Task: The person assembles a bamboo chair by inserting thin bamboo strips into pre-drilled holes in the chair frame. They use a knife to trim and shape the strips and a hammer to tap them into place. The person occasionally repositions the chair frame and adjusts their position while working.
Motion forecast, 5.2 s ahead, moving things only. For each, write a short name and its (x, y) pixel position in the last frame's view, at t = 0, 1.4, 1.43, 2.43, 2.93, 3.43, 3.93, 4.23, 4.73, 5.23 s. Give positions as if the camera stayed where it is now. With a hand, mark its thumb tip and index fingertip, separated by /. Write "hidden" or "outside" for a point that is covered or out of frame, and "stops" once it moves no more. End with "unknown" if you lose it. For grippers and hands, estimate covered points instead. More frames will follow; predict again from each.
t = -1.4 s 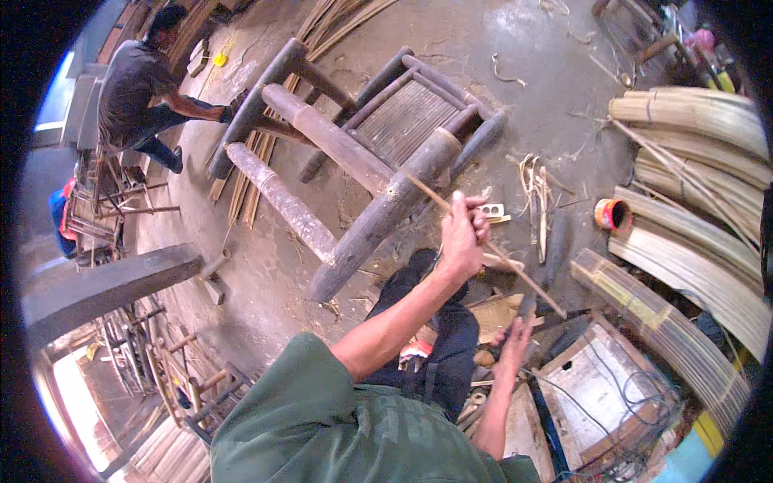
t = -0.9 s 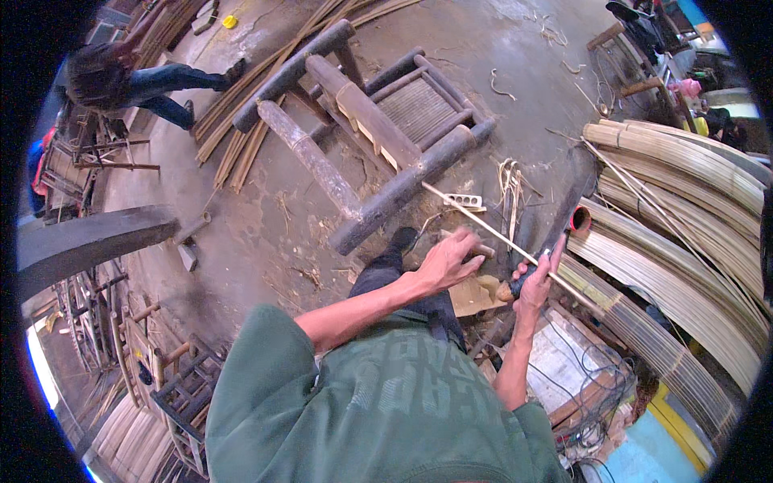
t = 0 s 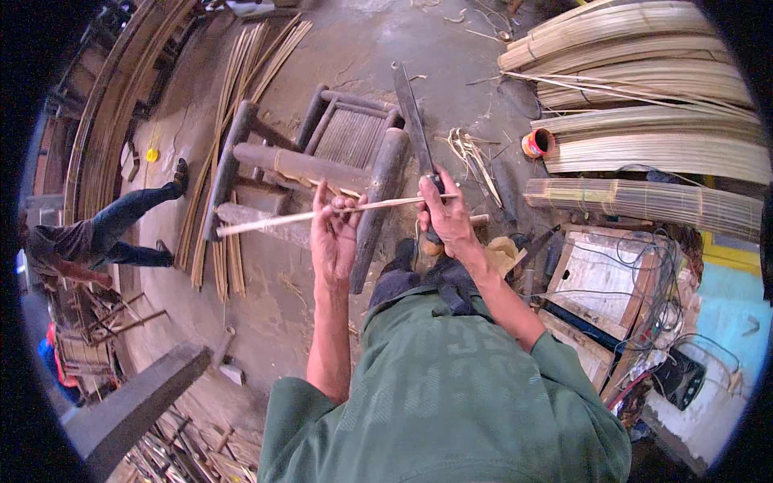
thin bamboo stick: (338, 211) (365, 267) (362, 262) (339, 280) (332, 229) (276, 198) (287, 200) (369, 153) (388, 147) (393, 148)
machete with dark handle: (419, 151) (522, 101) (527, 93) (379, 173) (416, 201) (481, 188) (477, 207) (474, 183) (689, 147) (499, 152)
left hand: (331, 208)/(328, 183) (373, 237)/(382, 241) (365, 243)/(373, 245) (401, 232)/(392, 234) (328, 218)/(347, 217) (298, 185)/(276, 173) (309, 187)/(292, 174) (380, 164)/(381, 151) (411, 116)/(408, 124) (408, 113)/(409, 124)
right hand: (424, 184)/(426, 168) (496, 130)/(498, 128) (522, 121)/(523, 121) (416, 195)/(416, 181) (431, 227)/(438, 220) (479, 213)/(491, 203) (477, 230)/(488, 221) (456, 202)/(472, 161) (586, 157)/(598, 142) (503, 174)/(509, 166)

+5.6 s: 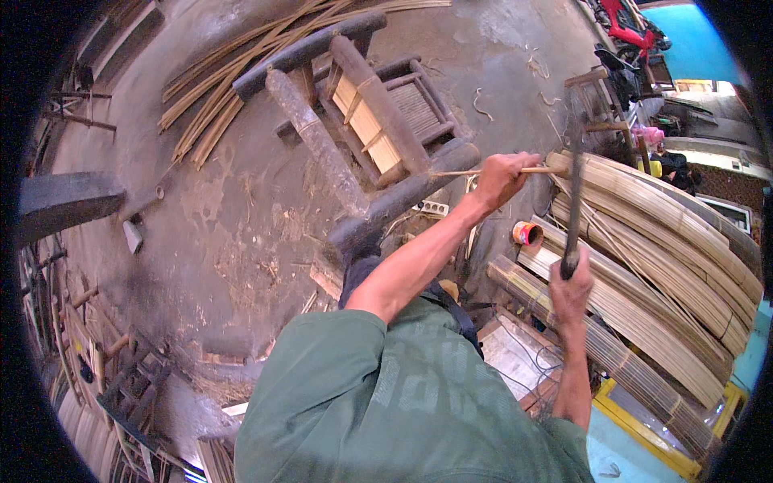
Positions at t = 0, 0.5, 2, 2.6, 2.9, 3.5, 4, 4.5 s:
thin bamboo stick: (499, 171) (492, 166) (483, 162) (478, 161) (483, 163) (484, 168) (435, 157) (425, 148)
machete with dark handle: (575, 193) (599, 203) (554, 188) (703, 240) (632, 226) (556, 178) (442, 185) (442, 164)
left hand: (535, 164)/(532, 163) (527, 148)/(518, 153) (514, 151)/(505, 157) (505, 148)/(495, 155) (508, 147)/(500, 153) (509, 157)/(495, 164) (444, 182)/(446, 147) (452, 165)/(448, 168)
right hand: (563, 264)/(569, 259) (587, 253)/(601, 240) (561, 245)/(571, 230) (656, 219)/(661, 212) (612, 226)/(619, 217) (545, 238)/(556, 224) (440, 200)/(433, 203) (429, 192)/(433, 193)

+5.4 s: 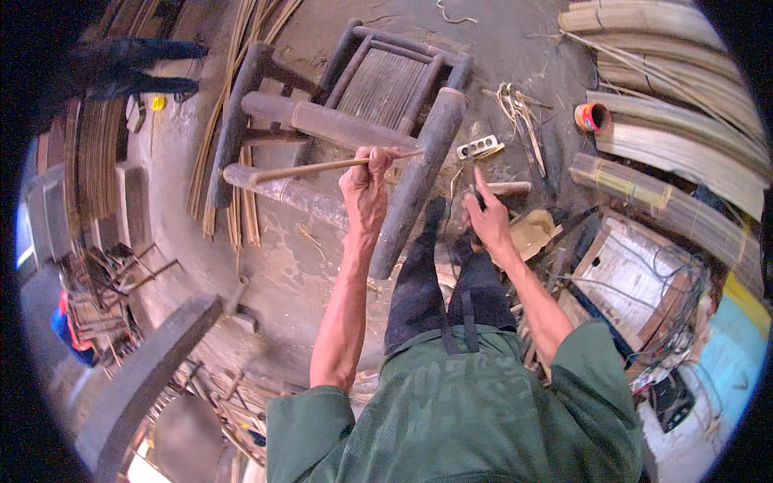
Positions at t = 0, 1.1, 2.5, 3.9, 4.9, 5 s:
thin bamboo stick: (338, 165) (428, 264) (465, 333) (461, 336) (472, 359) (455, 366)
machete with dark handle: (476, 187) (437, 176) (427, 242) (432, 289) (505, 122) (564, 113)
left hand: (373, 153)/(386, 157) (429, 310)/(437, 297) (475, 334)/(473, 308) (468, 330)/(470, 307) (479, 360)/(480, 334) (462, 361)/(466, 338)
right hand: (468, 197)/(476, 176) (462, 215)/(449, 181) (484, 229)/(483, 213) (481, 264)/(484, 255) (532, 154)/(531, 140) (558, 137)/(557, 128)

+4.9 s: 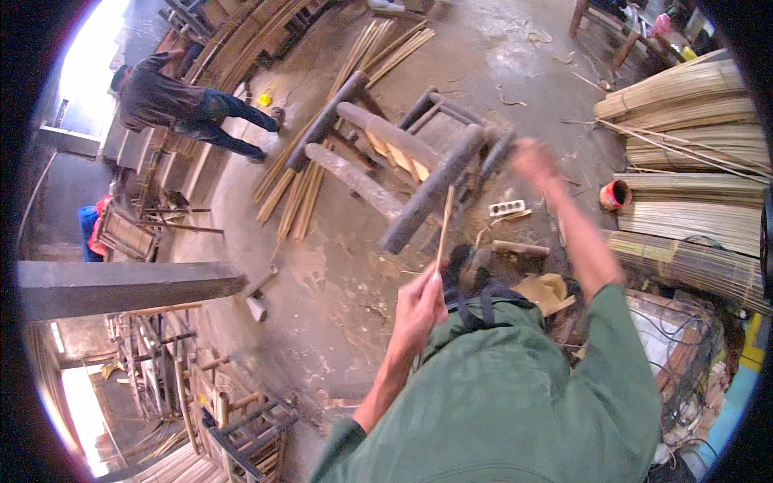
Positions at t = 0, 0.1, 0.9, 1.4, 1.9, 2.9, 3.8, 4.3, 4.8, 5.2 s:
thin bamboo stick: (436, 275) (420, 280) (428, 256) (426, 248) (425, 248) (412, 251) (333, 237) (388, 206) (385, 187) (383, 185)
machete with dark handle: (498, 135) (538, 128) (414, 207) (414, 187) (427, 157) (459, 221) (467, 191) (417, 140) (454, 147) (447, 144)
left hand: (440, 269)/(448, 256) (426, 270)/(436, 257) (429, 237)/(434, 224) (428, 234)/(439, 222) (428, 237)/(428, 221) (446, 268)/(442, 273) (346, 227)/(342, 226) (392, 211)/(389, 209) (385, 163)/(385, 169) (377, 161)/(382, 167)
right hand: (518, 160)/(518, 151) (535, 145)/(536, 140) (460, 210)/(460, 199) (464, 189)/(465, 175) (475, 165)/(474, 153) (471, 237)/(478, 235) (483, 225)/(479, 196) (442, 209)/(435, 166) (438, 152)/(432, 143) (442, 140)/(434, 129)

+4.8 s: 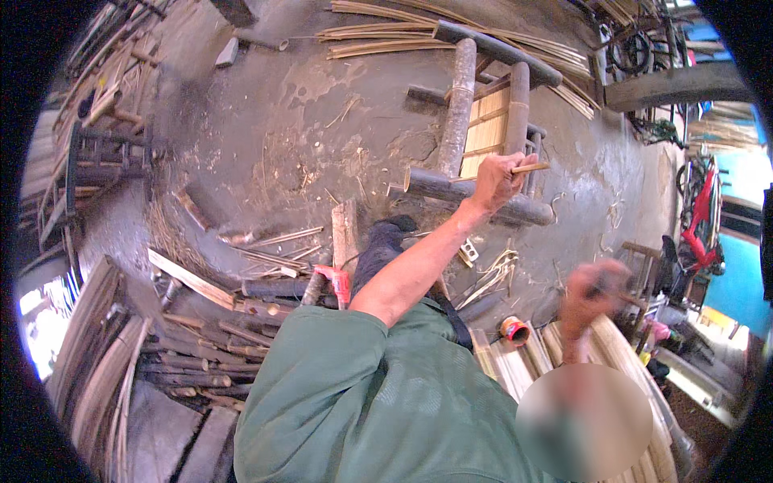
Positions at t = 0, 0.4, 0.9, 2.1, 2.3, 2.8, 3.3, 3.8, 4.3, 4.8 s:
thin bamboo stick: (501, 171) (501, 168) (496, 171) (485, 169) (489, 173) (487, 171) (485, 167) (475, 164) (465, 159) (459, 153)
machete with dark handle: (610, 287) (594, 260) (565, 188) (612, 151) (542, 187) (571, 174) (599, 245) (547, 191) (472, 231) (430, 191)
left hand: (529, 167)/(521, 167) (528, 157)/(521, 162) (522, 158)/(512, 161) (512, 167)/(504, 174) (517, 158)/(511, 162) (509, 155)/(502, 161) (508, 155)/(501, 162) (494, 163)/(486, 155) (472, 165)/(470, 163) (470, 166)/(462, 169)
right hand: (598, 267)/(608, 265) (595, 253)/(606, 247) (565, 261)/(575, 248) (592, 233)/(598, 221) (573, 248)/(582, 240) (568, 243)/(581, 233) (569, 241)/(583, 232) (532, 254)/(545, 237) (463, 244)/(461, 241) (419, 200)/(418, 205)

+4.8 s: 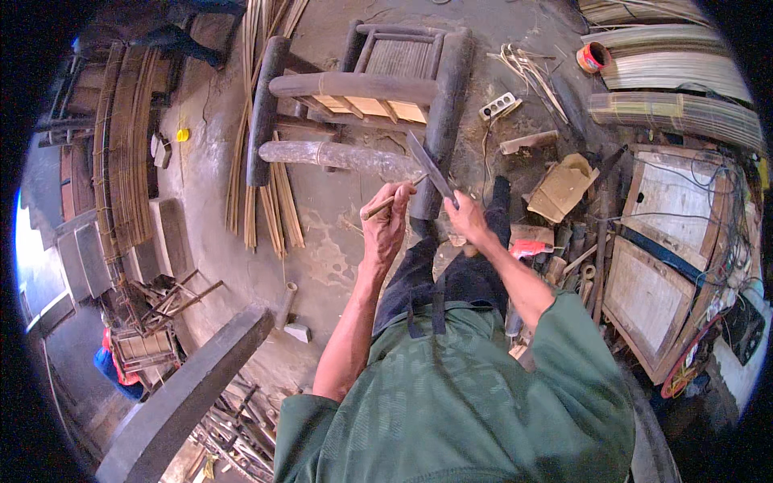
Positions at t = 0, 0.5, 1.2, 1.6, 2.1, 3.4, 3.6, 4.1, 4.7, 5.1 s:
thin bamboo stick: (393, 198) (390, 203) (328, 238) (308, 254) (380, 256) (337, 363) (325, 381) (269, 363) (209, 332) (200, 297)
machete with dark handle: (437, 181) (453, 152) (451, 182) (443, 198) (404, 208) (334, 298) (395, 217) (297, 224) (229, 189) (233, 151)
left hand: (407, 188)/(411, 188) (395, 198)/(405, 199) (323, 238)/(339, 237) (282, 260)/(303, 251) (337, 256)/(354, 257) (338, 349)/(347, 342) (322, 383)/(324, 357) (262, 363)/(264, 340) (203, 330)/(211, 316) (196, 292)/(207, 279)
right hand: (448, 198)/(453, 193) (453, 182)/(460, 182) (453, 208)/(459, 196) (455, 233)/(447, 205) (409, 238)/(419, 210) (377, 305)/(376, 295) (405, 257)/(412, 247) (309, 249)/(314, 236) (248, 216)/(255, 205) (246, 180)/(251, 170)

